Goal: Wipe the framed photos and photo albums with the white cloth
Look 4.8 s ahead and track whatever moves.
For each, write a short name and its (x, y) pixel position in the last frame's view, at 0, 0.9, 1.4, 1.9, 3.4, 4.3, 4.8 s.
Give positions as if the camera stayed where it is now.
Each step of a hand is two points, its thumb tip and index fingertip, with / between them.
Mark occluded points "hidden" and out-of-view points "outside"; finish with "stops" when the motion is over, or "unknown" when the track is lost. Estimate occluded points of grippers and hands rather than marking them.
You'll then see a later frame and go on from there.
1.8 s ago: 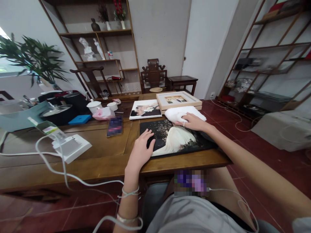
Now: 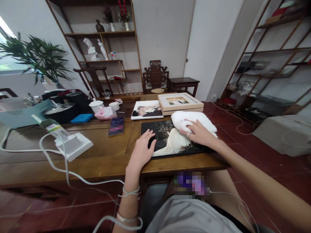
white fluffy cloth: (193, 124) (184, 129) (183, 126) (186, 149) (194, 138) (185, 140) (168, 123)
black wedding photo panel with white back and stand: (176, 137) (173, 141) (173, 140) (171, 127) (168, 139) (166, 126) (175, 139)
right hand: (181, 131)/(183, 134) (175, 142)/(176, 144) (171, 137)/(174, 138) (186, 175)/(185, 179) (186, 154)/(187, 157) (182, 157)/(184, 161) (157, 124)/(160, 130)

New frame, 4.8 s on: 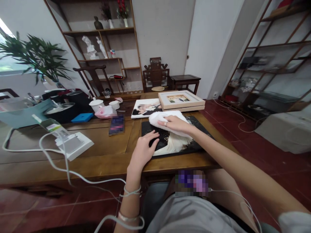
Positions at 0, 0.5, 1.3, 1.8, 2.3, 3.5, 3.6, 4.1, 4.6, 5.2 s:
white fluffy cloth: (169, 122) (180, 119) (179, 137) (202, 133) (186, 120) (188, 125) (179, 128) (181, 138) (206, 132) (167, 129)
black wedding photo panel with white back and stand: (176, 137) (177, 137) (203, 131) (174, 137) (176, 136) (175, 139) (163, 141) (195, 123) (177, 136) (190, 137)
left hand: (158, 140)/(162, 136) (158, 139)/(160, 133) (152, 137)/(154, 130) (152, 137)/(153, 131) (152, 137)/(154, 131) (152, 134)/(150, 128) (150, 132)/(150, 127) (150, 132)/(149, 127) (149, 132)/(148, 126) (136, 128)/(137, 126)
right hand: (157, 122)/(161, 128) (171, 124)/(176, 130) (169, 156)/(168, 157) (193, 144)/(194, 148) (171, 127)/(174, 129) (172, 133)/(174, 134) (165, 137)/(166, 136) (177, 159)/(177, 161) (193, 140)/(193, 141) (154, 166)/(153, 142)

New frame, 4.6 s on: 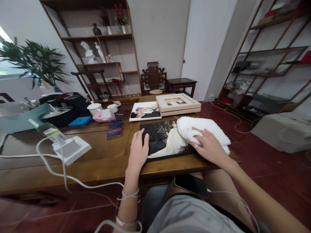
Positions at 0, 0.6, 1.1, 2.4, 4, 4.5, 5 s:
white fluffy cloth: (202, 133) (165, 132) (161, 140) (205, 141) (198, 133) stops
black wedding photo panel with white back and stand: (174, 138) (187, 139) (194, 137) (182, 123) (173, 138) stops
left hand: (147, 135)/(146, 129) (134, 131)/(135, 129) (126, 130)/(126, 126) (153, 134)/(149, 130) (149, 144)/(138, 139) (145, 144)/(134, 135) (152, 142)/(146, 134)
right hand: (190, 141)/(190, 142) (152, 168)/(151, 144) (157, 158)/(158, 160) (214, 112)/(214, 112) (196, 149)/(191, 150) stops

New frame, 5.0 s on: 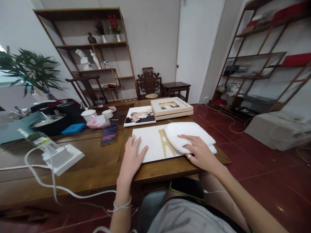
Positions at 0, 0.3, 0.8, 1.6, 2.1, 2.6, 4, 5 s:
white fluffy cloth: (190, 137) (189, 136) (186, 130) (192, 142) (179, 123) (192, 140) (194, 146) (185, 135)
right hand: (189, 152)/(183, 152) (187, 152)/(183, 152) (179, 139)/(176, 139) (195, 161)/(186, 161) (170, 131)/(169, 130) (186, 157)/(186, 158) (187, 163)/(188, 166) (172, 147)/(170, 145)

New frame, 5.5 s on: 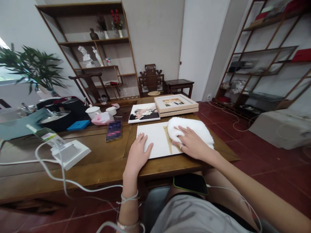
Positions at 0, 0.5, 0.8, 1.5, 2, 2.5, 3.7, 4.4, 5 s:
white fluffy cloth: (190, 131) (181, 127) (184, 142) (173, 127) (180, 146) (170, 128) (157, 124) (183, 121) (201, 143)
black wedding photo panel with white back and stand: (170, 139) (170, 140) (159, 137) (170, 142) (161, 129) (169, 142) (171, 139) stops
right hand: (174, 142)/(174, 139) (168, 137)/(168, 135) (170, 162)/(171, 162) (160, 138)/(160, 135) (167, 168)/(167, 165) (157, 138)/(158, 135) (150, 133)/(150, 135) (179, 128)/(177, 131) (195, 164)/(200, 169)

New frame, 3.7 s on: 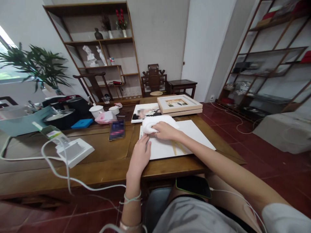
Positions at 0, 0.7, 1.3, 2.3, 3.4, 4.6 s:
white fluffy cloth: (160, 125) (186, 122) (205, 145) (195, 132) (187, 120) (193, 125)
right hand: (153, 134)/(153, 136) (182, 129)/(181, 132) (199, 167)/(204, 172) (190, 145)/(186, 145) (181, 126)/(182, 129) (184, 130)/(186, 134)

